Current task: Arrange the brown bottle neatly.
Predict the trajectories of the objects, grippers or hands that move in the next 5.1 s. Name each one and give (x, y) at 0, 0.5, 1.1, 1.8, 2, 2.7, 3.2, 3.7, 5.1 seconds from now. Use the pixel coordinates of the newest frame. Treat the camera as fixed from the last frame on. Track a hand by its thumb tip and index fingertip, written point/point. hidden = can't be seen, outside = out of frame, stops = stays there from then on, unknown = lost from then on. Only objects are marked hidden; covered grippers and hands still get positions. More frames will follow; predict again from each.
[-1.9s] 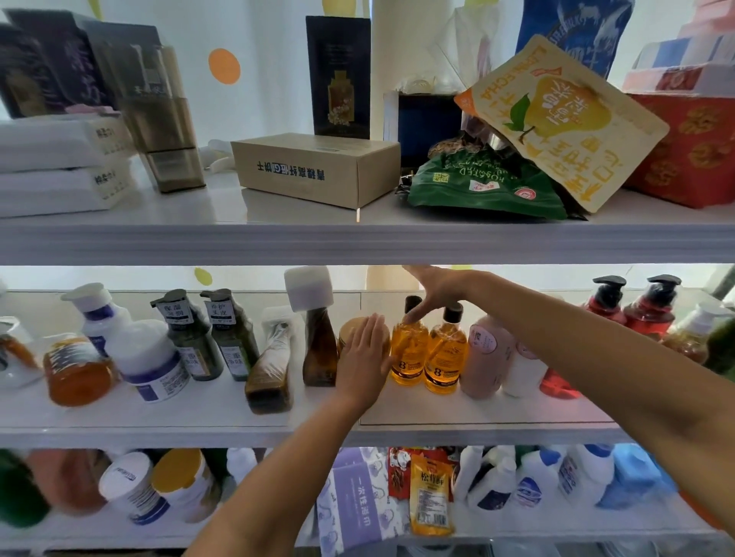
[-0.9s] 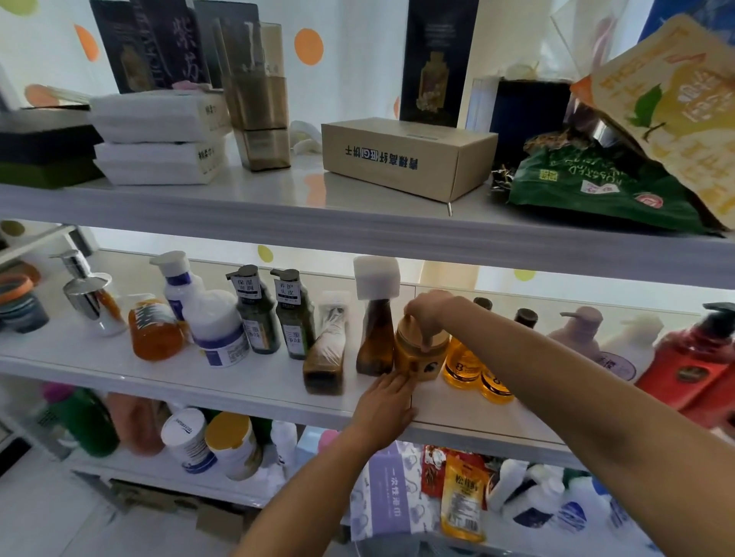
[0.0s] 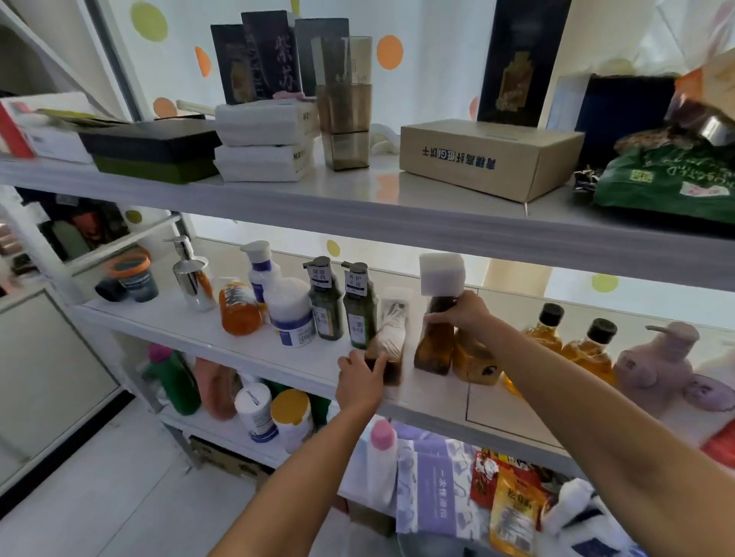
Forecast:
brown spray bottle with foam-wrapped head: (388, 342) (394, 340) (397, 343) (393, 333) (393, 330) (390, 331) (388, 327) (392, 321) (395, 311)
left hand: (383, 351)/(359, 353) (398, 345)/(375, 353) (389, 348)/(387, 355) (377, 361)/(376, 352) (375, 363)/(376, 349) (373, 366)/(372, 350) (373, 366)/(369, 346) (372, 366)/(372, 348) (383, 328)/(381, 330)
right hand: (422, 317)/(443, 303) (419, 321)/(443, 310) (423, 251)/(439, 249) (408, 258)/(420, 261) (414, 268)/(419, 252) (408, 288)/(415, 253) (402, 283)/(403, 249) (402, 282)/(401, 245) (428, 323)/(448, 307)

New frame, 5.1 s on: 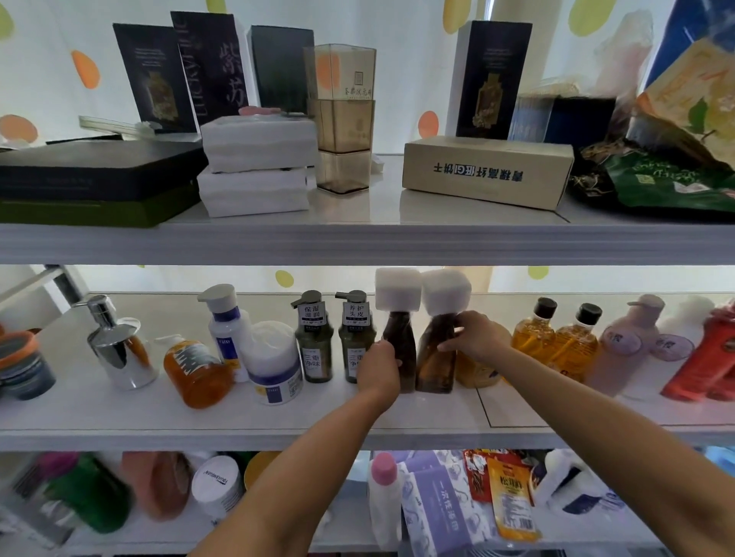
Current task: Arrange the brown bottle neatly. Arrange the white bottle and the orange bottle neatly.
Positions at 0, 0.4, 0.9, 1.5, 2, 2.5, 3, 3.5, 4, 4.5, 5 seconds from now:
white pump bottle with blue label: (229, 331) (229, 331) (229, 331) (229, 331) (229, 331) (220, 334) (215, 336) (200, 338) (178, 330) stops
white jar with blue band: (272, 362) (272, 362) (272, 362) (272, 362) (272, 362) (263, 366) (263, 361) (260, 357) (255, 356) (253, 355) (244, 353)
left hand: (392, 356)/(388, 358) (390, 356)/(386, 359) (356, 348)/(341, 353) (298, 355)/(267, 280) (218, 335)/(207, 271) (232, 309)/(227, 278) (228, 302)/(228, 287) (227, 304)/(229, 288) (249, 343)/(254, 311) (260, 343)/(276, 313) (266, 350)/(276, 314)
right hand: (438, 340)/(449, 320) (436, 342)/(448, 320) (416, 295)/(438, 254) (320, 339)/(320, 260) (243, 359)/(244, 280) (254, 376)/(257, 322) (267, 360)/(260, 314) (263, 366)/(261, 314) (297, 322)/(308, 273) (318, 317)/(317, 297) (302, 335)/(299, 288)

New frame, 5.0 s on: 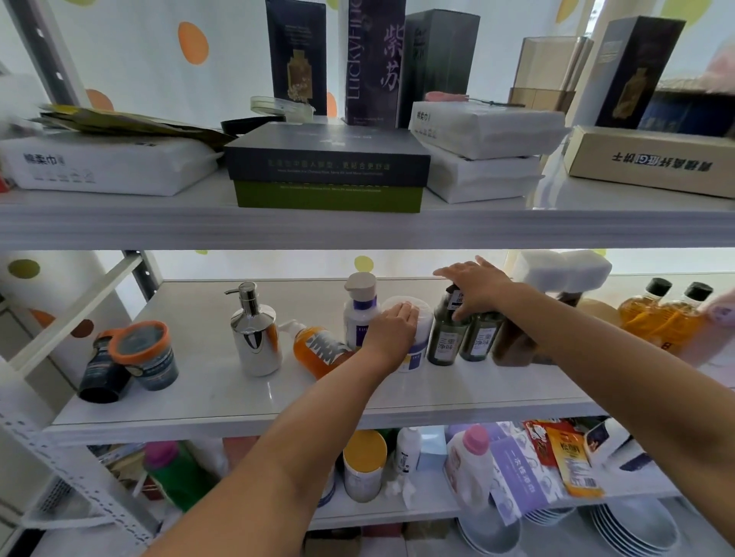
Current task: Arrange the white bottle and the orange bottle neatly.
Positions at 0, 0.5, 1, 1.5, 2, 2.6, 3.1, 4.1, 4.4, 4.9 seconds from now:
orange pump bottle: (322, 351) (326, 356) (321, 352) (307, 343) (309, 343) (311, 351) (307, 352) (300, 344) (298, 335) (306, 345)
left hand: (410, 332)/(414, 298) (350, 374)/(335, 335) (321, 361)/(334, 330) (351, 365)/(332, 318) (354, 360)/(341, 318) (321, 350)/(294, 337) (282, 356)/(280, 377) (303, 351)/(300, 360) (302, 359)/(300, 358) (305, 377)/(301, 361)
right hand: (451, 317)/(435, 272) (385, 345)/(390, 312) (349, 316)/(368, 287) (350, 324)/(363, 294) (360, 310)/(370, 292) (354, 337)/(383, 320) (326, 353)/(338, 368) (301, 367)/(312, 363) (303, 376)/(313, 365) (306, 382)/(319, 371)

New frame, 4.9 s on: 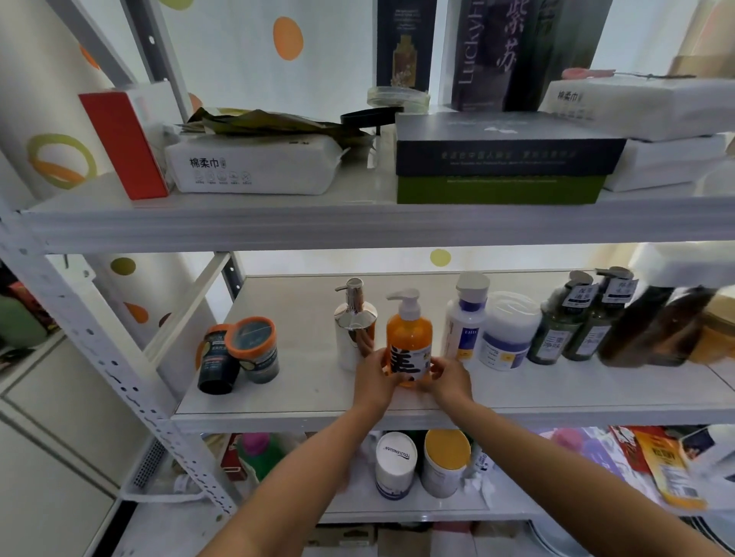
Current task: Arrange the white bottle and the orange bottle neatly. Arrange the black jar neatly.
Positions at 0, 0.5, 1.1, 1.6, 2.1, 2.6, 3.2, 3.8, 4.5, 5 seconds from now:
black jar with orange lid: (254, 349) (254, 349) (254, 349) (254, 349) (254, 349) (257, 346) (292, 338) (315, 338) stops
black jar with orange lid: (217, 362) (217, 362) (217, 362) (217, 362) (217, 362) (217, 362) (217, 362) (217, 362) (257, 355) (259, 344)
left hand: (409, 374)/(403, 358) (414, 363)/(404, 351) (353, 360)/(320, 348) (359, 353)/(352, 330) (299, 367)/(283, 372) (268, 376)/(248, 363) (289, 370)/(284, 350) (295, 360)/(287, 340) (242, 351)/(234, 353) (244, 362)/(241, 348)
right hand: (410, 380)/(419, 369) (419, 368)/(428, 356) (371, 381)/(385, 360) (355, 354)/(364, 344) (345, 375)/(356, 377) (274, 381)/(291, 347) (301, 371)/(309, 349) (312, 375)/(319, 371) (244, 380)/(259, 379) (260, 377)/(274, 360)

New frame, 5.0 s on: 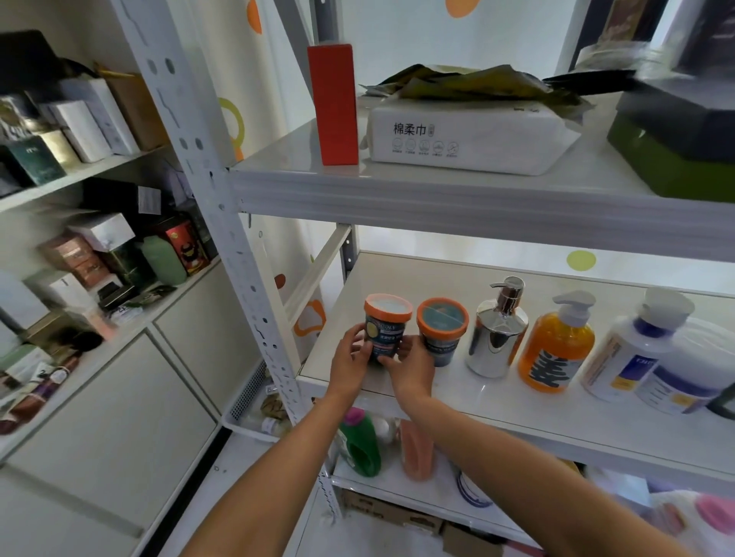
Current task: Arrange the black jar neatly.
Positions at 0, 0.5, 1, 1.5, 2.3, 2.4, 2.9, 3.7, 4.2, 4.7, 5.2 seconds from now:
left hand: (367, 340)/(363, 325) (377, 353)/(370, 331) (392, 350)/(378, 329) (394, 350)/(375, 329) (392, 347)/(376, 327) (391, 346)/(377, 326) (390, 343)/(379, 323) (395, 351)/(376, 329) (405, 348)/(375, 334) (403, 350)/(379, 329) (403, 347)/(379, 330)
right hand: (381, 358)/(395, 344) (388, 357)/(396, 341) (403, 371)/(409, 351) (426, 356)/(452, 348) (414, 347)/(438, 334) (416, 347)/(440, 333) (424, 349)/(442, 336) (401, 369)/(411, 333) (399, 368)/(411, 335) (425, 358)/(455, 357) (414, 343)/(444, 339)

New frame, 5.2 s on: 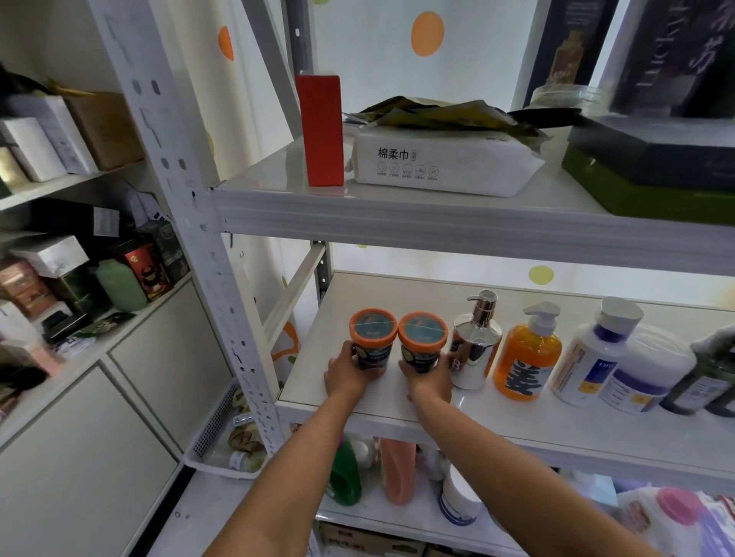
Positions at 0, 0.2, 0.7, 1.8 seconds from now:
right hand: (394, 359)/(423, 354) (399, 359)/(423, 364) (412, 358)/(437, 365) (409, 367)/(424, 377)

